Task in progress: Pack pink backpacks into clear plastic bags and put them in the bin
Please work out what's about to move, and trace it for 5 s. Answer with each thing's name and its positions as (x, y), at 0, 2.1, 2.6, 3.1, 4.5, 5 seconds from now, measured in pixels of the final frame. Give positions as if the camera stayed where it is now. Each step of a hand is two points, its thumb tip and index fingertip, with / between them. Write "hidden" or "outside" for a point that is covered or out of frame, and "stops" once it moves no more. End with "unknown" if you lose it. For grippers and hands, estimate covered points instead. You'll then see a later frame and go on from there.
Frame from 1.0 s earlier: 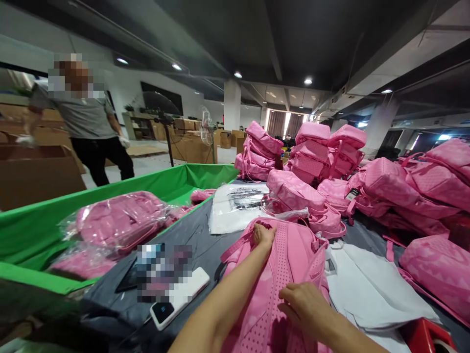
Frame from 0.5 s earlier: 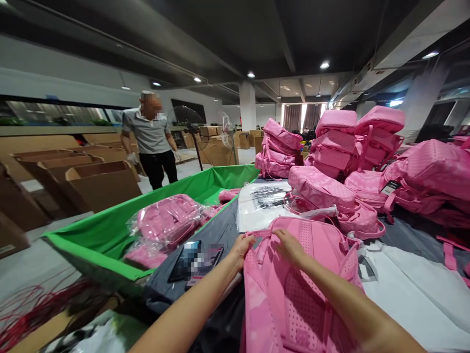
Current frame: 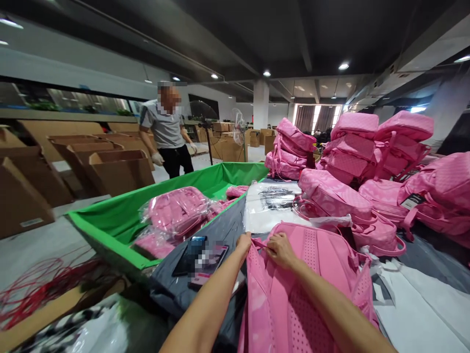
pink backpack: (308, 299) (316, 331) (309, 299) (313, 299) (303, 284) (306, 298)
left hand: (255, 227)/(254, 231) (292, 248)/(298, 239) (358, 259)/(355, 265) (364, 269)/(360, 268) (290, 218)/(286, 223) (291, 240)/(295, 234)
right hand: (264, 249)/(269, 256) (388, 275)/(386, 283) (367, 241)/(372, 247) (383, 278)/(394, 284) (316, 242)/(318, 231) (321, 254)/(319, 241)

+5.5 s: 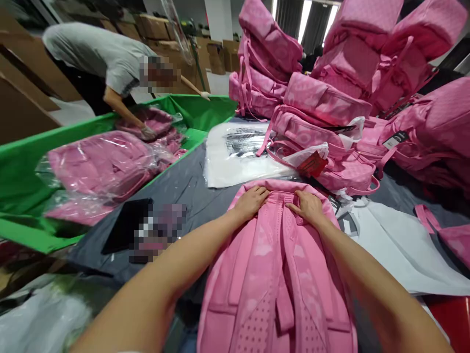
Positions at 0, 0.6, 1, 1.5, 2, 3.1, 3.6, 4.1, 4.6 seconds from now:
pink backpack: (278, 279) (285, 262) (282, 242) (281, 246) (281, 234) (278, 249) (279, 252) (279, 252) (285, 240)
left hand: (269, 198)/(272, 197) (295, 221)/(288, 197) (293, 221)/(293, 202) (292, 219)/(292, 200) unknown
right hand: (288, 205)/(295, 198) (305, 193)/(300, 190) (308, 195)/(305, 182) (302, 185)/(304, 182) (250, 177)/(253, 173) (288, 220)/(281, 211) (268, 317)/(270, 309) (264, 303)/(269, 300) (294, 201)/(291, 204)

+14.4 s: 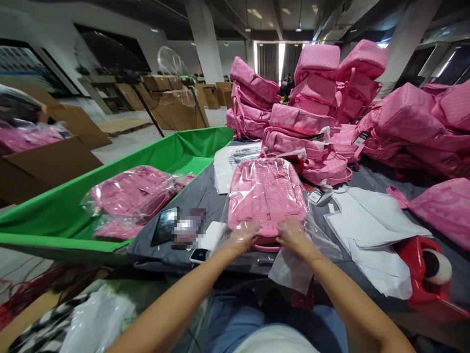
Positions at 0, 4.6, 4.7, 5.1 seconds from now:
clear plastic bag: (269, 214) (257, 216) stops
white paper tag sleeve: (292, 272) (320, 264) (322, 261) (326, 274)
right hand: (277, 236)/(277, 231) (310, 295)/(310, 269) (311, 292)/(311, 269) (306, 303)/(311, 277)

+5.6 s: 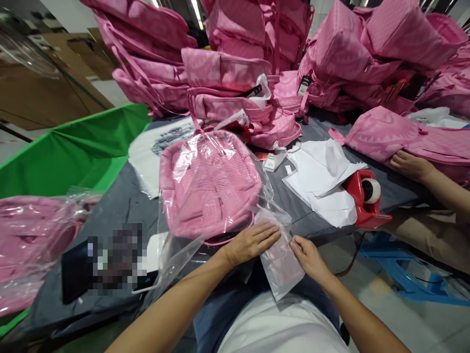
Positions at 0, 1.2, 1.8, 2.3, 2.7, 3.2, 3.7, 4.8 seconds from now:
pink backpack: (210, 184) (210, 184) (210, 184) (210, 184) (210, 184) (210, 184) (210, 184) (210, 195)
clear plastic bag: (210, 201) (223, 203) (230, 204) (227, 214) (236, 217) (233, 210) (234, 206) (228, 196)
white paper tag sleeve: (279, 257) (261, 181) hidden hidden hidden hidden hidden hidden
left hand: (270, 243)/(281, 236) (274, 169)/(269, 161) (185, 286)/(179, 284) (145, 321)/(145, 339) (152, 352)/(153, 341) (151, 309)/(163, 303) (144, 317)/(147, 302) (194, 257)/(174, 241)
right hand: (287, 240)/(291, 251) (295, 209)/(289, 202) (305, 227)/(305, 223) (311, 230)/(320, 234) (319, 243)/(324, 238) (299, 218)/(308, 227) (310, 220)/(314, 213) (293, 194)/(294, 198)

